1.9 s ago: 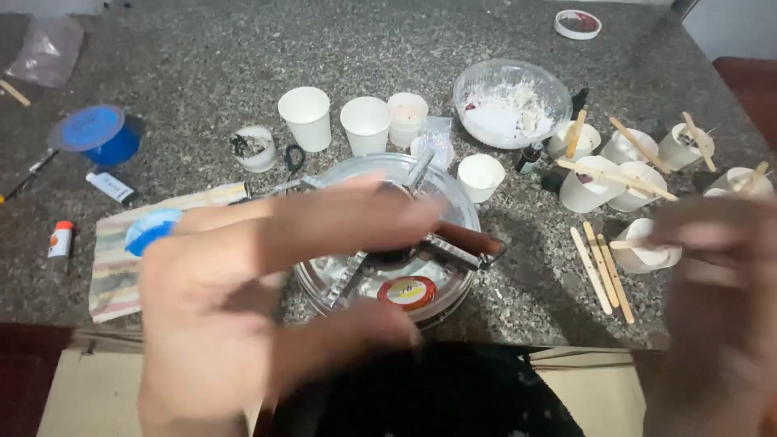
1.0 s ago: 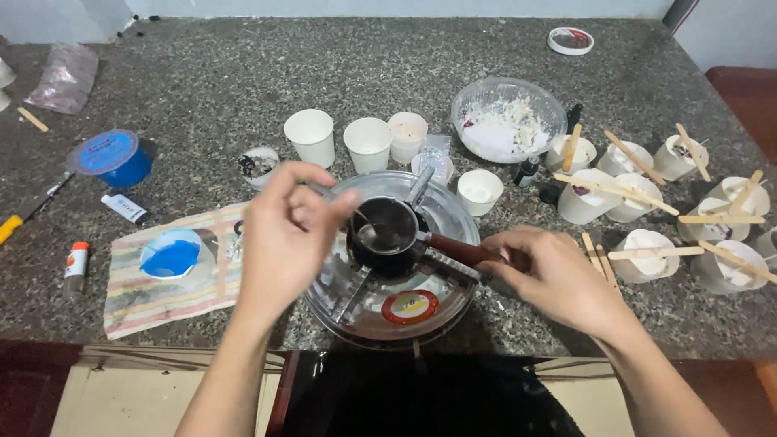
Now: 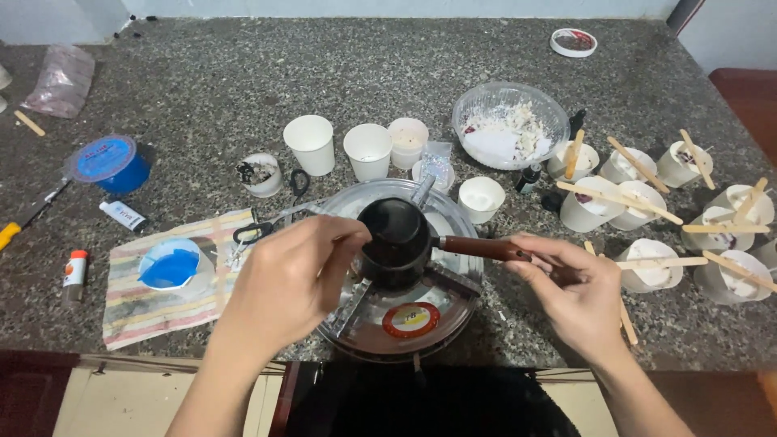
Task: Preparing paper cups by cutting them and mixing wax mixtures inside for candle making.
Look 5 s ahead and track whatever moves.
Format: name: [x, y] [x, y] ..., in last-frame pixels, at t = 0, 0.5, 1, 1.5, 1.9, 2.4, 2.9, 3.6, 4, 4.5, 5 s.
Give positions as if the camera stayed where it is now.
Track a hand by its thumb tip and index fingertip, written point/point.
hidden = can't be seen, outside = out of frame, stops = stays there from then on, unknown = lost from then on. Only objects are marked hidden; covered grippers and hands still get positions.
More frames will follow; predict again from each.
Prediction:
small metal pot with wooden handle: [401, 240] [411, 233] [430, 213] [504, 176] [495, 185] [489, 187] [482, 189] stops
metal spoon: [371, 238] [383, 220] [394, 203] [506, 157] [492, 165] [489, 158] [451, 157] stops
black-handled scissors: [283, 214] [283, 214] [283, 214] [283, 214] [283, 214] [283, 214] [286, 214] [261, 155] [268, 201] [249, 191] [252, 187]
left hand: [353, 243]/[357, 236] [379, 238]/[385, 238] [378, 188]/[362, 189] [336, 166]/[335, 143] [249, 177]/[250, 150] [252, 206]/[251, 204] [262, 220]/[261, 224] [263, 190]/[258, 188] [297, 185]/[321, 188] [306, 209]/[302, 256] [295, 209]/[330, 283]
right hand: [511, 267]/[516, 239] [518, 263]/[524, 239] [534, 238]/[538, 219] [594, 223]/[604, 213] [550, 251]/[560, 247] [536, 261]/[550, 240] [533, 230]/[541, 213] [480, 213]/[474, 201] [362, 180]/[358, 87] [292, 233]/[288, 193] [267, 190]/[265, 232]

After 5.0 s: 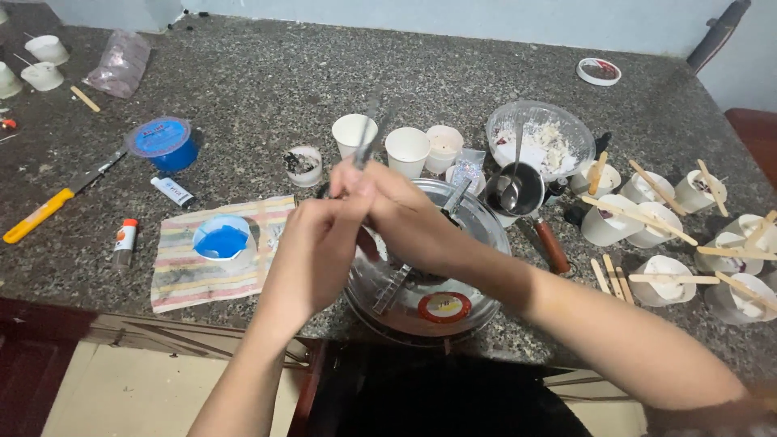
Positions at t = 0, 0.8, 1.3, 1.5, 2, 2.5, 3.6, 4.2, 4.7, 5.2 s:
black-handled scissors: [362, 158] [531, 142] [541, 287] [532, 293] [543, 295] stops
white paper cup: [353, 135] [355, 139] [344, 112] [372, 132] [485, 208] [517, 195] [502, 166] [534, 189] [389, 117] [522, 191]
yellow-handled knife: [69, 194] [69, 194] [69, 194] [69, 194] [69, 194] [64, 193] [607, 162] [648, 228] [652, 200] [595, 207]
left hand: [365, 189]/[386, 258] [370, 163]/[341, 97] [357, 140]/[332, 80] [381, 167]/[371, 98] [493, 246]/[483, 155] [54, 203]/[37, 218] [548, 218]/[548, 176] [559, 213]/[460, 125] [439, 160]/[367, 77] [460, 248]/[470, 147]
right hand: [346, 168]/[332, 208] [539, 173]/[545, 216] [546, 285]/[541, 279] [525, 288]/[525, 280] [484, 273]/[500, 157] [542, 212]/[497, 198] [546, 216]/[532, 174] [576, 210]/[545, 223] [575, 202]/[544, 205] [576, 217]/[521, 192]

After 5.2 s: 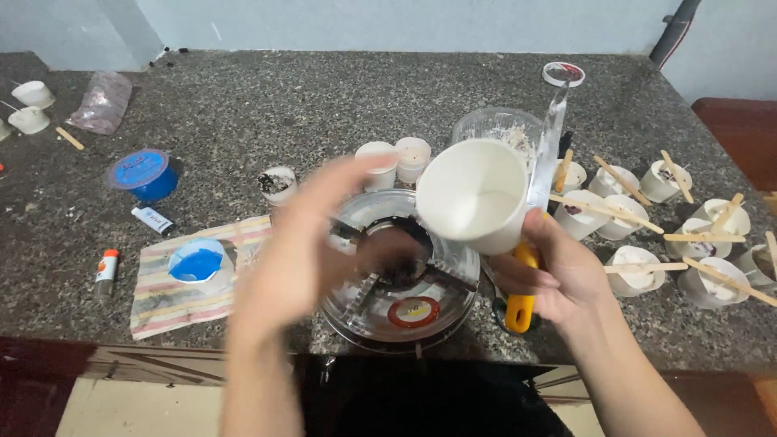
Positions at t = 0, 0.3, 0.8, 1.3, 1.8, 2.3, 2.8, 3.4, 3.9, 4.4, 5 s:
white paper cup: [476, 197] [486, 182] [487, 186] [481, 195] [482, 200] [469, 224] [465, 270] [458, 252] [452, 255] [477, 225] [451, 195]
yellow-handled knife: [538, 206] [540, 210] [540, 207] [535, 213] [535, 211] [536, 210] [529, 221] [525, 222] [516, 231] [541, 211] [512, 198]
candle wick with metal tab: hidden hidden hidden [244, 218] [255, 251] [263, 203] [464, 250] hidden hidden [255, 204] [283, 231]
left hand: [409, 256]/[402, 160] [245, 258]/[246, 249] [241, 229]/[248, 218] [226, 209]/[235, 215] [225, 256]/[245, 241] [236, 207]/[240, 207] [440, 261]/[448, 264] [438, 248]/[441, 238] [433, 244]/[439, 249] [252, 201]/[233, 188] [428, 272]/[421, 123]
right hand: [524, 218]/[475, 198] [540, 185]/[478, 181] [540, 189]/[490, 187] [533, 201]/[485, 190] [536, 209]/[485, 196] [521, 232]/[492, 212] [500, 279]/[474, 222] [483, 258]/[464, 226] [471, 265]/[447, 229] [503, 235]/[493, 207] [484, 206]/[464, 201]

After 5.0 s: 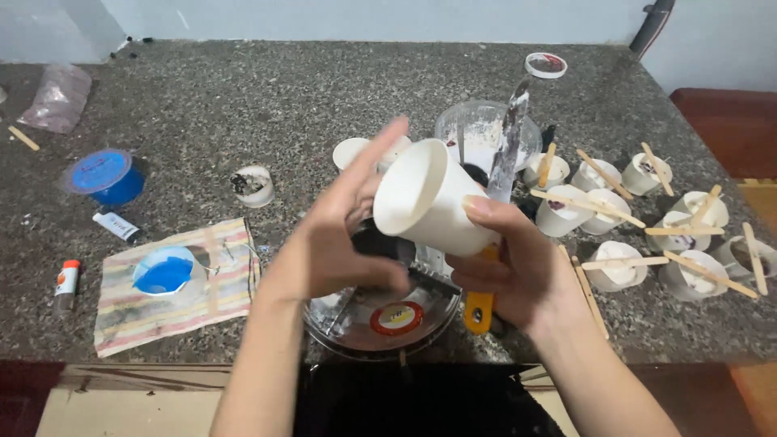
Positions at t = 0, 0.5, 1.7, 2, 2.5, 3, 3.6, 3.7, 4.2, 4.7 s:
white paper cup: [432, 200] [391, 195] [332, 174] [332, 175] [340, 181] [377, 164] [380, 174] [375, 174] [364, 168] [362, 167]
yellow-handled knife: [497, 206] [476, 209] [460, 231] [458, 230] [464, 223] [476, 223] [488, 247] [488, 247] [483, 253] [480, 252]
left hand: [409, 290]/[398, 125] [418, 214]/[362, 147] [371, 204]/[323, 142] [369, 202]/[322, 150] [367, 199]/[319, 193] [361, 192]/[368, 182] [378, 194]/[389, 192] [376, 195]/[383, 210] [371, 193]/[381, 207] [371, 191]/[380, 188]
right hand: [468, 212]/[446, 206] [471, 186]/[441, 196] [493, 276]/[455, 218] [496, 279]/[450, 216] [499, 271]/[457, 212] [509, 270]/[469, 214] [511, 280]/[447, 220] [514, 262]/[452, 221] [502, 272]/[447, 234] [498, 270]/[443, 233]

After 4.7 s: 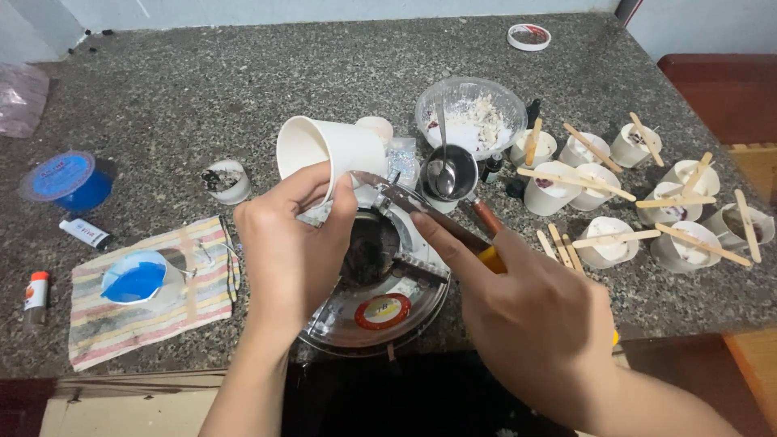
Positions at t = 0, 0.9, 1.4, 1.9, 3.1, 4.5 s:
yellow-handled knife: [464, 238] [463, 241] [457, 236] [447, 236] [434, 247] [418, 250]
left hand: [343, 180]/[353, 175] [346, 181]/[354, 163] [340, 178]/[351, 166] [332, 182]/[346, 161] [331, 177]/[341, 146] [319, 177]/[330, 139]
right hand: [483, 255]/[423, 220] [490, 260]/[416, 218] [480, 253]/[409, 214] [468, 241]/[399, 213] [439, 262]/[393, 217] [435, 264]/[380, 214]

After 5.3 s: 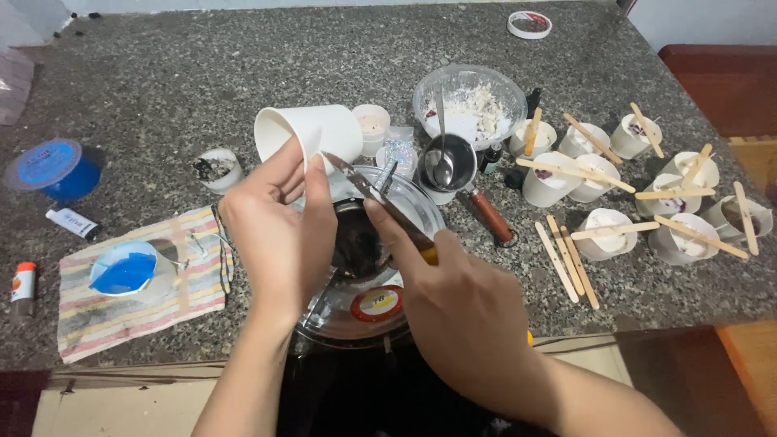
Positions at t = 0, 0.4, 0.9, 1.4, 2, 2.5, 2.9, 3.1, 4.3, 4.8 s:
white paper cup: [310, 137] [309, 136] [316, 139] outside [41, 98] [97, 100] [187, 130] [273, 144] [343, 186] [349, 185]
yellow-handled knife: [416, 239] [416, 239] [435, 211] [249, 177] [240, 185] [232, 192] [227, 198] stops
left hand: [313, 165]/[323, 123] [312, 165]/[320, 122] [309, 161]/[322, 123] outside outside/[35, 136] [73, 117]/[92, 121] [163, 131]/[158, 140] [273, 151]/[215, 112] [346, 152]/[312, 76] [375, 218]/[260, 55]
right hand: [430, 258]/[377, 204] [433, 261]/[376, 206] [436, 224]/[388, 185] [266, 214]/[237, 129] [182, 234]/[179, 218] [192, 166]/[198, 183] [334, 144]/[304, 92] [486, 226]/[470, 227] [457, 333]/[449, 284] [468, 324]/[449, 289]

